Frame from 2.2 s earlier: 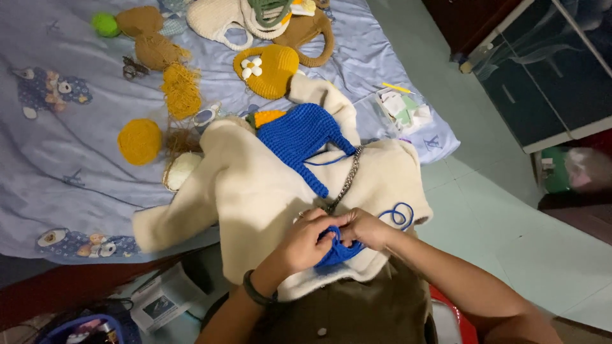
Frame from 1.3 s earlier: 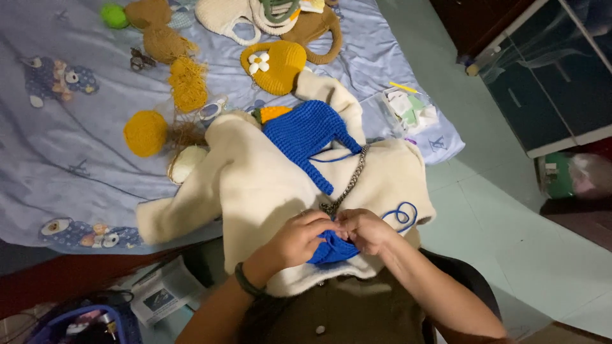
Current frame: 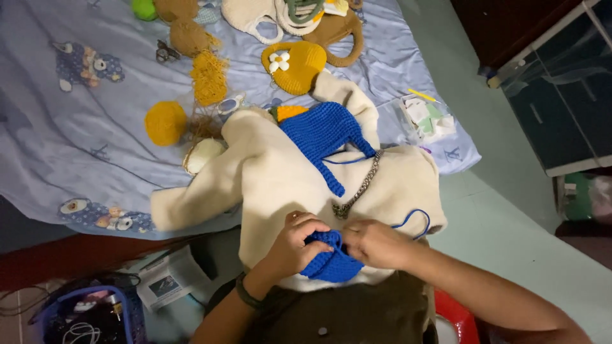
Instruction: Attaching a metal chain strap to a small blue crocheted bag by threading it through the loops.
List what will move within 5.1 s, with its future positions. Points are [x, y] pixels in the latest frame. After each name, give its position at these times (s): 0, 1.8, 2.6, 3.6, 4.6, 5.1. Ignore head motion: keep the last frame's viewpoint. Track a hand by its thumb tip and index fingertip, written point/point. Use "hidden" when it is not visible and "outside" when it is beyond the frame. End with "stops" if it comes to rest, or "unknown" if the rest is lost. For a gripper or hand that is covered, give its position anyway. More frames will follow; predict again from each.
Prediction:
small blue crocheted bag with yarn tail: [331, 260] [350, 220] [346, 232] [350, 240] [340, 237] [336, 237]
left hand: [329, 244]/[329, 230] [320, 200]/[336, 195] [347, 230]/[333, 216] [339, 213]/[334, 213] [325, 232]/[317, 232] [318, 232]/[314, 236]

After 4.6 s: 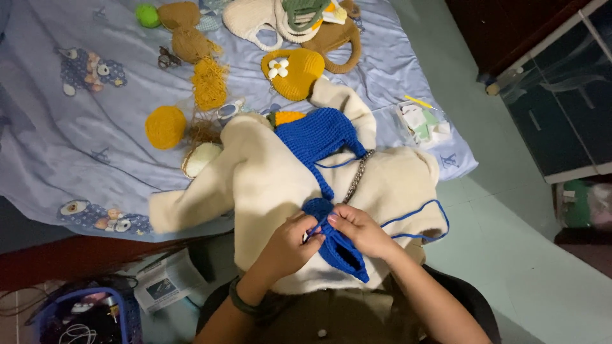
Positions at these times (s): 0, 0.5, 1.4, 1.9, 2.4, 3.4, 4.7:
left hand: [320, 238]/[313, 238] [314, 238]/[309, 242] [331, 242]/[335, 214] [324, 228]/[333, 222] [321, 240]/[331, 226] [324, 241]/[336, 235] [335, 234]/[346, 219]
right hand: [327, 217]/[337, 229] [334, 225]/[337, 228] [344, 223]/[335, 222] [345, 222]/[347, 227] [345, 227]/[345, 226] [351, 256]/[351, 260] [472, 246]/[480, 236]

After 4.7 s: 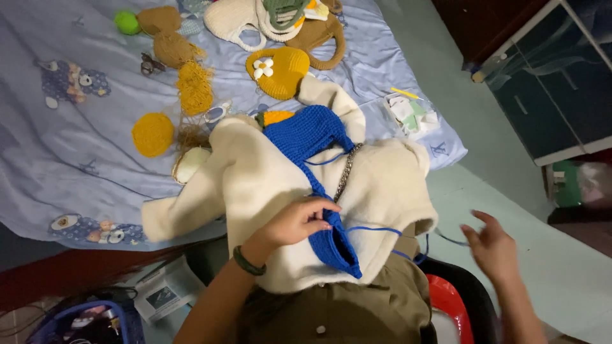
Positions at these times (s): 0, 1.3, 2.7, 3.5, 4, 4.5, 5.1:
small blue crocheted bag with yarn tail: [333, 243] [332, 241] [335, 210] [344, 220] [339, 224] [332, 223] [341, 224]
left hand: [330, 227]/[340, 211] [324, 229]/[335, 217] [335, 207]/[328, 189] [363, 280]/[355, 246] [348, 267]/[344, 237] [327, 249]/[321, 226] [326, 238]/[339, 212]
right hand: [466, 230]/[473, 219] [359, 234]/[350, 218] [336, 212]/[336, 200] [352, 265]/[343, 248] [345, 265]/[341, 252] [390, 213]/[387, 206] [350, 234]/[354, 229]

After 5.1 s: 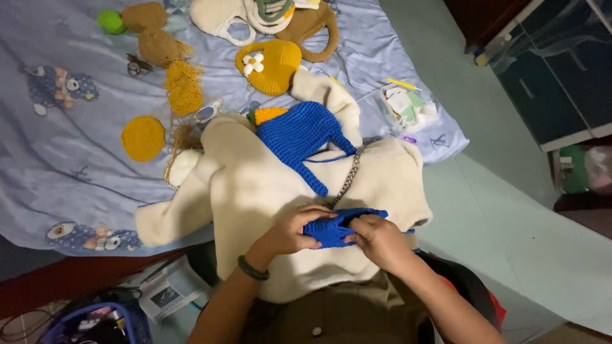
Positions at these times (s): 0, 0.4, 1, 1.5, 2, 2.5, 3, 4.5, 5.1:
small blue crocheted bag with yarn tail: [337, 228] [335, 223] [340, 226] [326, 226] [329, 222] [327, 194] [307, 157] [303, 179] [316, 232]
left hand: [320, 244]/[334, 217] [305, 232]/[323, 213] [318, 231]/[320, 223] [344, 229]/[351, 227] [309, 232]/[312, 190] [315, 184]/[314, 171] [287, 141]/[286, 130] [253, 144]/[268, 132] [296, 171]/[322, 170]
right hand: [346, 237]/[350, 232] [355, 225]/[359, 238] [340, 281]/[332, 266] [358, 246]/[357, 228] [350, 232]/[349, 202] [350, 182]/[354, 175] [343, 116]/[338, 123] [361, 169]/[345, 169] [320, 207]/[315, 176]

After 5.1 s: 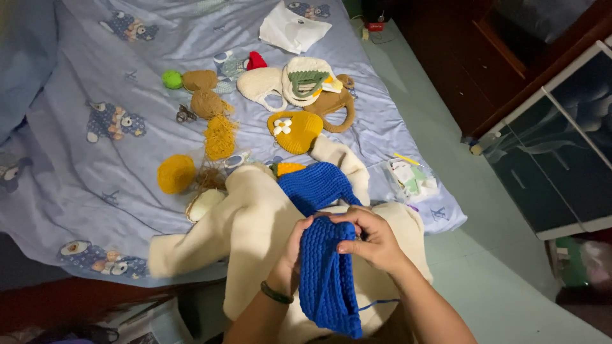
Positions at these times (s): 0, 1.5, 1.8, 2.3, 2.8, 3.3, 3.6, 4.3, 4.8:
small blue crocheted bag with yarn tail: [328, 274] [310, 230] [318, 218] [318, 232] [315, 232] [313, 228] [305, 205] [339, 237] [339, 250]
left hand: [314, 217]/[337, 219] [293, 199]/[330, 200] [284, 188]/[310, 178] [299, 201]/[325, 196] [298, 201]/[317, 195] [290, 195]/[310, 193] [279, 200]/[262, 181] [308, 238]/[311, 205] [330, 261]/[325, 250]
right hand: [336, 249]/[334, 221] [361, 230]/[349, 221] [338, 247]/[340, 215] [328, 267]/[349, 257] [328, 277]/[337, 250] [335, 275]/[347, 252] [343, 238]/[347, 196] [371, 203]/[365, 185] [351, 228]/[360, 199]

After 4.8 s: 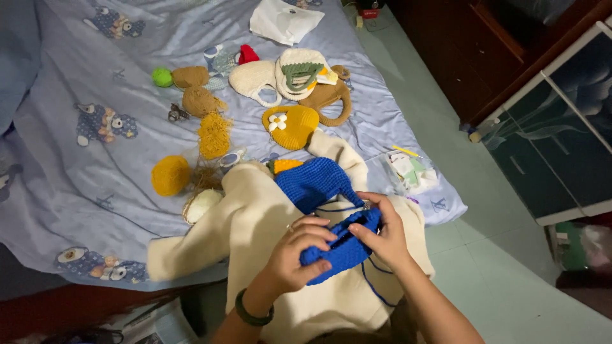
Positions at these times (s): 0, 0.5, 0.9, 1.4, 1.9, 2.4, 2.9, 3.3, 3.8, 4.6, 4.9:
small blue crocheted bag with yarn tail: [340, 248] [343, 249] [340, 257] [322, 251] [326, 226] [332, 194] [321, 201] [304, 214] [289, 212] [313, 235] [327, 250]
left hand: [331, 262]/[326, 250] [337, 275]/[318, 269] [329, 271]/[306, 252] [322, 255]/[316, 239] [296, 188]/[291, 170] [277, 179]/[288, 169] [286, 198]/[290, 174] [298, 211]/[284, 185] [269, 207]/[297, 194] [300, 221]/[281, 198] [314, 225]/[312, 210]
right hand: [351, 226]/[360, 195] [357, 236]/[358, 219] [375, 232]/[369, 226] [335, 260]/[333, 224] [338, 224]/[349, 221] [342, 199]/[355, 200] [329, 205]/[343, 205] [338, 219]/[339, 223] [372, 253]/[376, 264] [338, 224]/[343, 207] [327, 225]/[341, 236]

